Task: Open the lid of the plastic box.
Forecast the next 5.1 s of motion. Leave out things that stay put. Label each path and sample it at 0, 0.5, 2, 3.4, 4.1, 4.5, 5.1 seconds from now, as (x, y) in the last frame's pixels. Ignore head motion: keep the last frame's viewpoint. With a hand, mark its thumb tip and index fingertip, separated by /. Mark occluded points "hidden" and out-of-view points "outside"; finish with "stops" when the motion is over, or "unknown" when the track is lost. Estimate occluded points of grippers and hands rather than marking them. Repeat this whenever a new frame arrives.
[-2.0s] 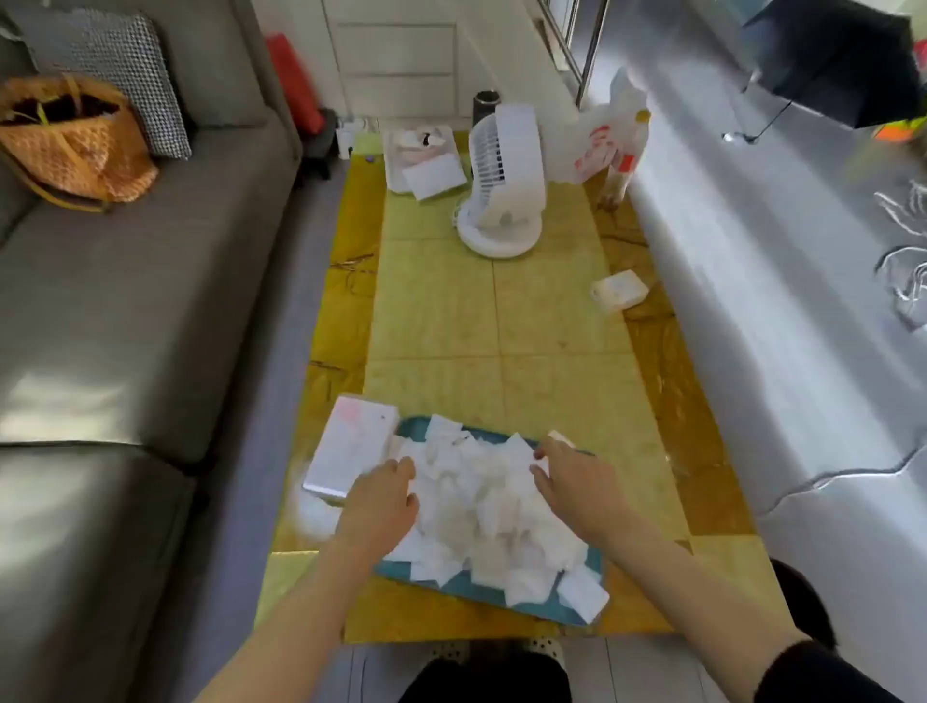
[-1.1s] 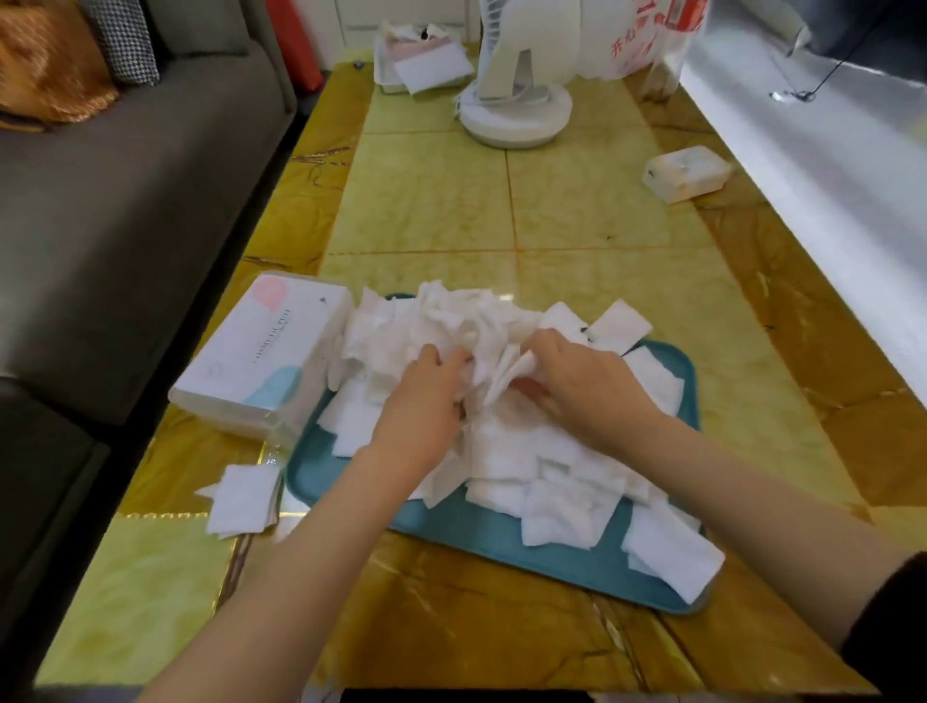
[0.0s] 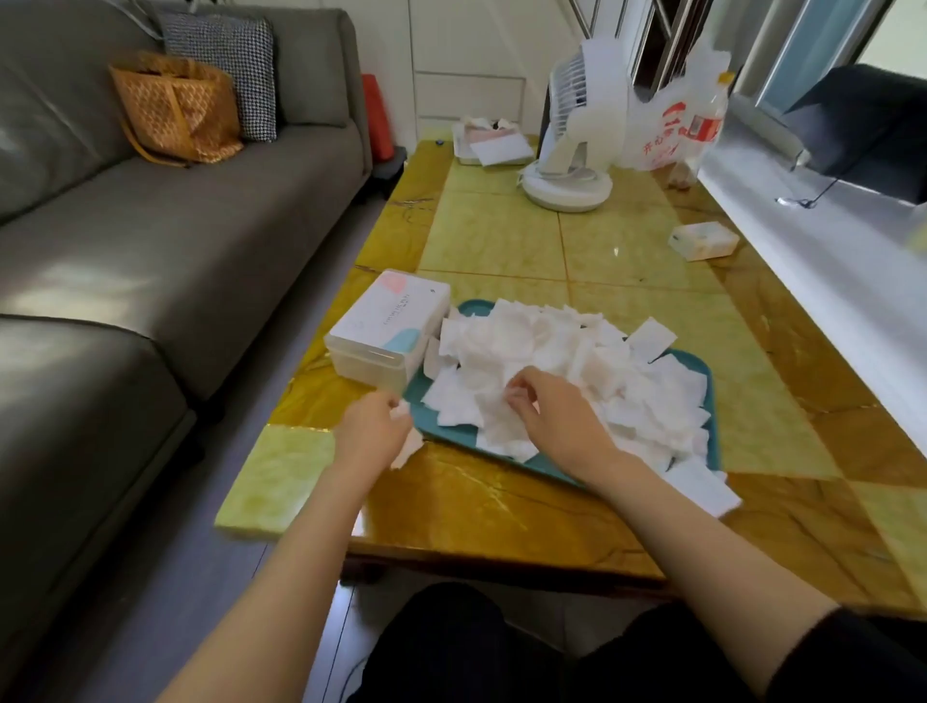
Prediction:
small stack of white cotton squares: (404, 436) (530, 373) (560, 395) (553, 397) (574, 391) (612, 360) (568, 376)
left hand: (404, 406)/(398, 408) (537, 366)/(526, 334) (559, 375)/(564, 367) (523, 364)/(532, 372) (556, 372)/(570, 380) (530, 355)/(533, 362) (547, 368)/(551, 384)
right hand: (509, 388)/(507, 389) (542, 363)/(540, 340) (572, 370)/(563, 379) (564, 373)/(557, 380) (577, 365)/(554, 370) (623, 349)/(603, 342) (575, 370)/(555, 358)

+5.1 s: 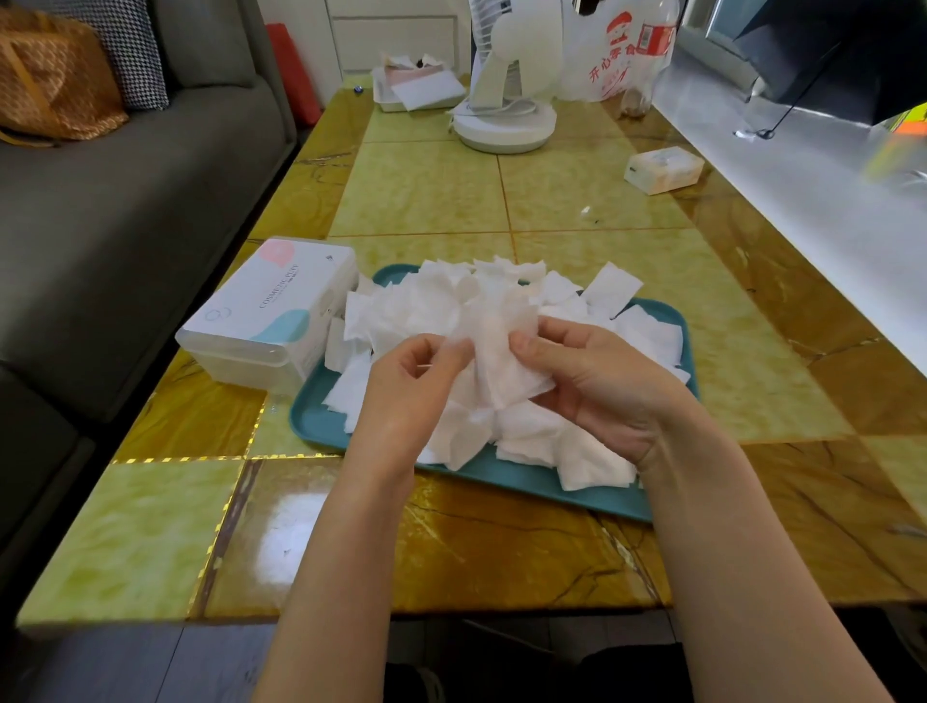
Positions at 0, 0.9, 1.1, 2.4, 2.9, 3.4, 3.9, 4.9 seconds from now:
clear plastic box with hinged lid: (269, 313) (269, 313) (269, 313) (264, 307) (264, 314) (219, 370) (175, 402) (177, 429)
small stack of white cotton squares: (501, 348) (505, 316) (499, 317) (415, 352) (349, 346) (266, 412) (244, 367) (185, 371)
left hand: (468, 341)/(476, 362) (456, 330)/(472, 323) (470, 330)/(497, 321) (302, 349)/(271, 318) (231, 319)/(189, 309) (172, 381)/(150, 367) (193, 428)/(174, 395) (150, 416)/(128, 412)
right hand: (503, 339)/(480, 326) (517, 307)/(501, 299) (514, 310)/(508, 308) (414, 328)/(421, 350) (349, 339)/(348, 341) (266, 391)/(262, 389) (242, 356)/(244, 352) (191, 356)/(216, 353)

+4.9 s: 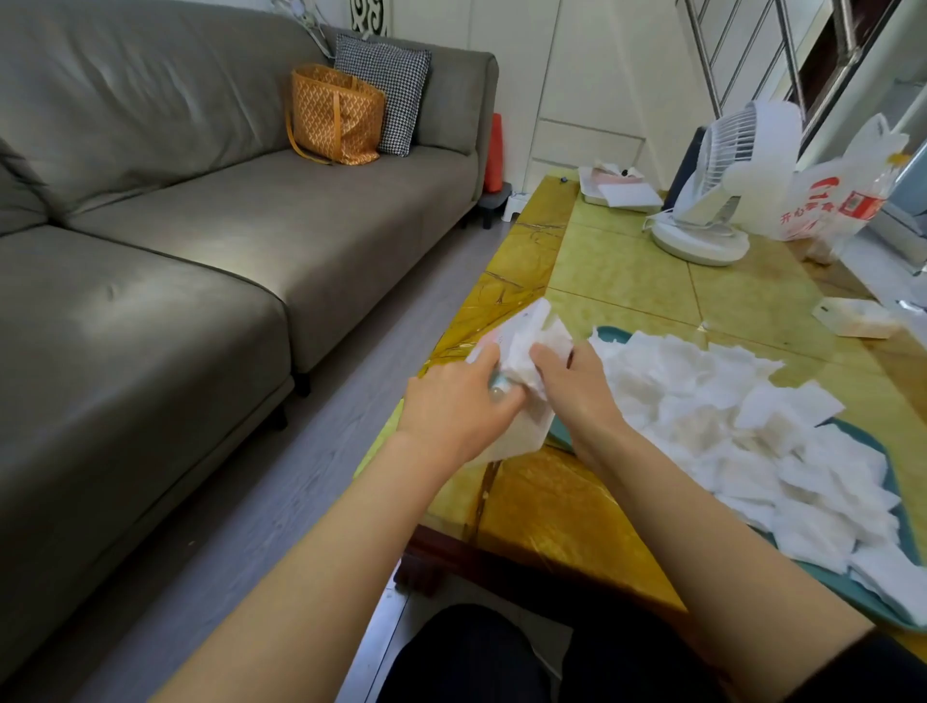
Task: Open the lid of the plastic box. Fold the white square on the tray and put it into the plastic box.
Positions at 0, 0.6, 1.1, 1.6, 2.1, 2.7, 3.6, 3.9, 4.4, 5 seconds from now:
clear plastic box with hinged lid: (507, 388) (507, 409) (511, 412) (489, 389) (484, 382) (548, 391) (534, 387) stops
teal tray of white cotton squares: (739, 446) (739, 446) (739, 446) (739, 446) (725, 447) (779, 459) stops
small stack of white cotton squares: (536, 352) (576, 409) (517, 381) (487, 423) hidden hidden (513, 414) stops
small stack of white cotton squares: hidden hidden hidden hidden hidden hidden (708, 472) (743, 448) (728, 416) (723, 436)
left hand: (517, 373)/(494, 366) (390, 395)/(426, 348) (481, 441)/(499, 436) (456, 425)/(477, 412) (453, 410)/(481, 394) (514, 420)/(536, 406) (676, 476)/(662, 442) (677, 446)/(676, 450) (689, 429)/(719, 418) (725, 410)/(741, 422)
right hand: (536, 344)/(539, 347) (577, 389)/(595, 402) (530, 381)/(520, 372) (494, 415)/(486, 420) (539, 428)/(533, 402) (597, 469)/(592, 439) (719, 476)/(734, 469) (763, 426)/(748, 424) (753, 404)/(749, 400) (729, 417)/(736, 406)

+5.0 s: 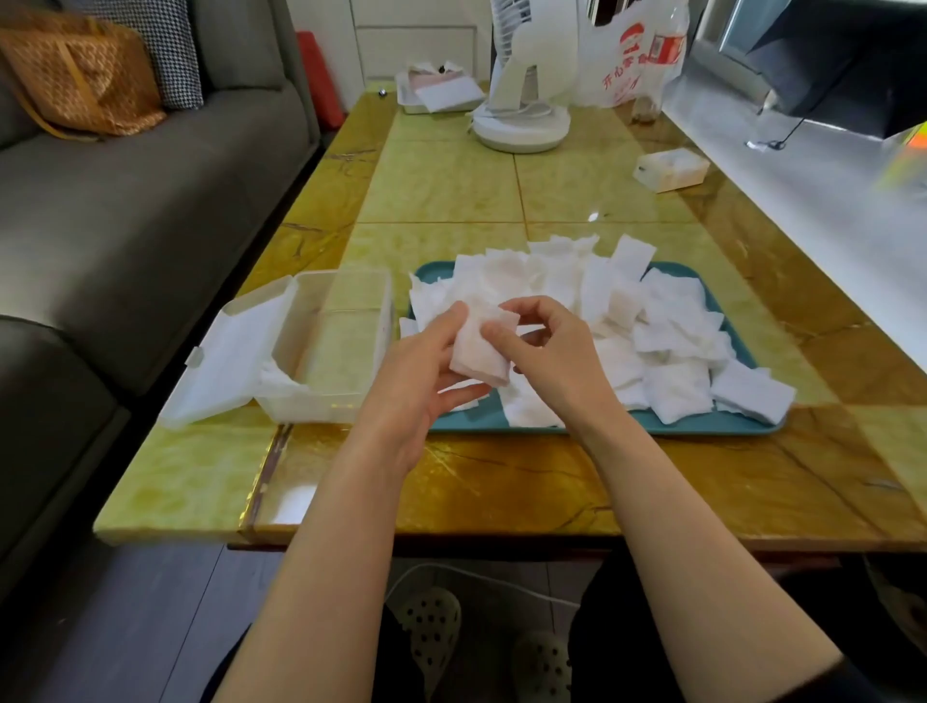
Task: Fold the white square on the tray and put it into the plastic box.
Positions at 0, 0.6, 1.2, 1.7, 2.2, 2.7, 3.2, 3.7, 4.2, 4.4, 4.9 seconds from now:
small stack of white cotton squares: (484, 344) (379, 320) (385, 329) (407, 327) (444, 329) (420, 330) (408, 327) (440, 323) (452, 336) (455, 339) (441, 337)
left hand: (469, 316)/(495, 323) (371, 317)/(377, 312) (374, 327)/(377, 320) (397, 324)/(411, 326) (440, 321)/(464, 333) (421, 310)/(431, 333) (407, 313)/(415, 327) (422, 332)/(438, 333) (433, 306)/(466, 327) (460, 332)/(466, 347) (435, 324)/(447, 333)
right hand: (486, 320)/(496, 305) (447, 404)/(450, 368) (440, 400)/(459, 390) (497, 314)/(517, 343) (452, 320)/(452, 330) (454, 362)/(468, 355) (468, 372)/(475, 383) (455, 305)/(443, 319) (453, 330)/(466, 353) (458, 348)/(463, 357) (519, 400)/(531, 366)

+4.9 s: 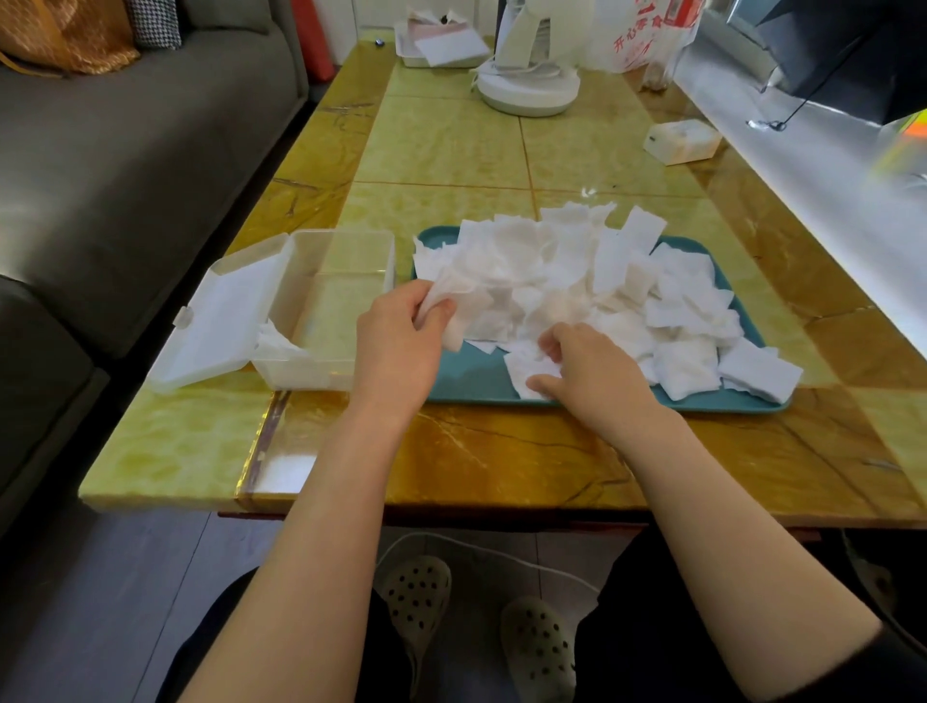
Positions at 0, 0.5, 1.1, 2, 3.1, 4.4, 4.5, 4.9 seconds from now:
small stack of white cotton squares: (452, 304) (446, 305) (444, 306) (493, 305) (472, 296) (474, 301) (475, 305) (465, 307)
left hand: (446, 290)/(458, 300) (431, 290)/(426, 323) (420, 291)/(421, 322) (499, 285)/(508, 317) (466, 296)/(467, 328) (470, 296)/(477, 301) (472, 300)/(477, 298) (462, 301)/(463, 299)
right hand: (527, 373)/(540, 338) (514, 322)/(529, 279) (519, 336)/(517, 335) (495, 303)/(503, 327) (536, 277)/(559, 248) (520, 350)/(551, 294) (531, 328)/(565, 283) (551, 299)/(555, 300)

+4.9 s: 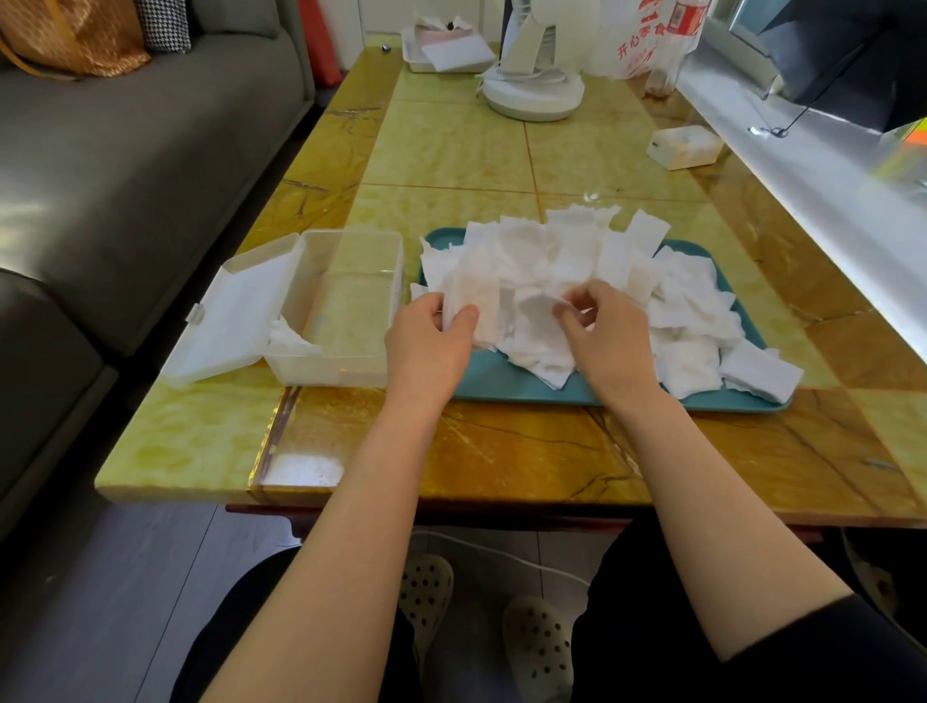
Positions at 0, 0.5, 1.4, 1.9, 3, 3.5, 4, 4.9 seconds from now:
small stack of white cotton squares: (472, 306) (481, 306) (506, 302) (464, 306) (284, 341) (301, 343) stops
left hand: (470, 300)/(470, 298) (479, 301)/(483, 308) (504, 294)/(524, 305) (468, 308)/(474, 293) (283, 352)/(273, 309) (264, 359)/(265, 303) (449, 370)/(466, 342) (539, 352)/(536, 324)
right hand: (556, 299)/(560, 300) (570, 286)/(570, 287) (520, 302)/(515, 307) (458, 295)/(459, 263) (270, 341)/(308, 359) (306, 318)/(298, 282) (526, 368)/(551, 332) (549, 330)/(536, 319)

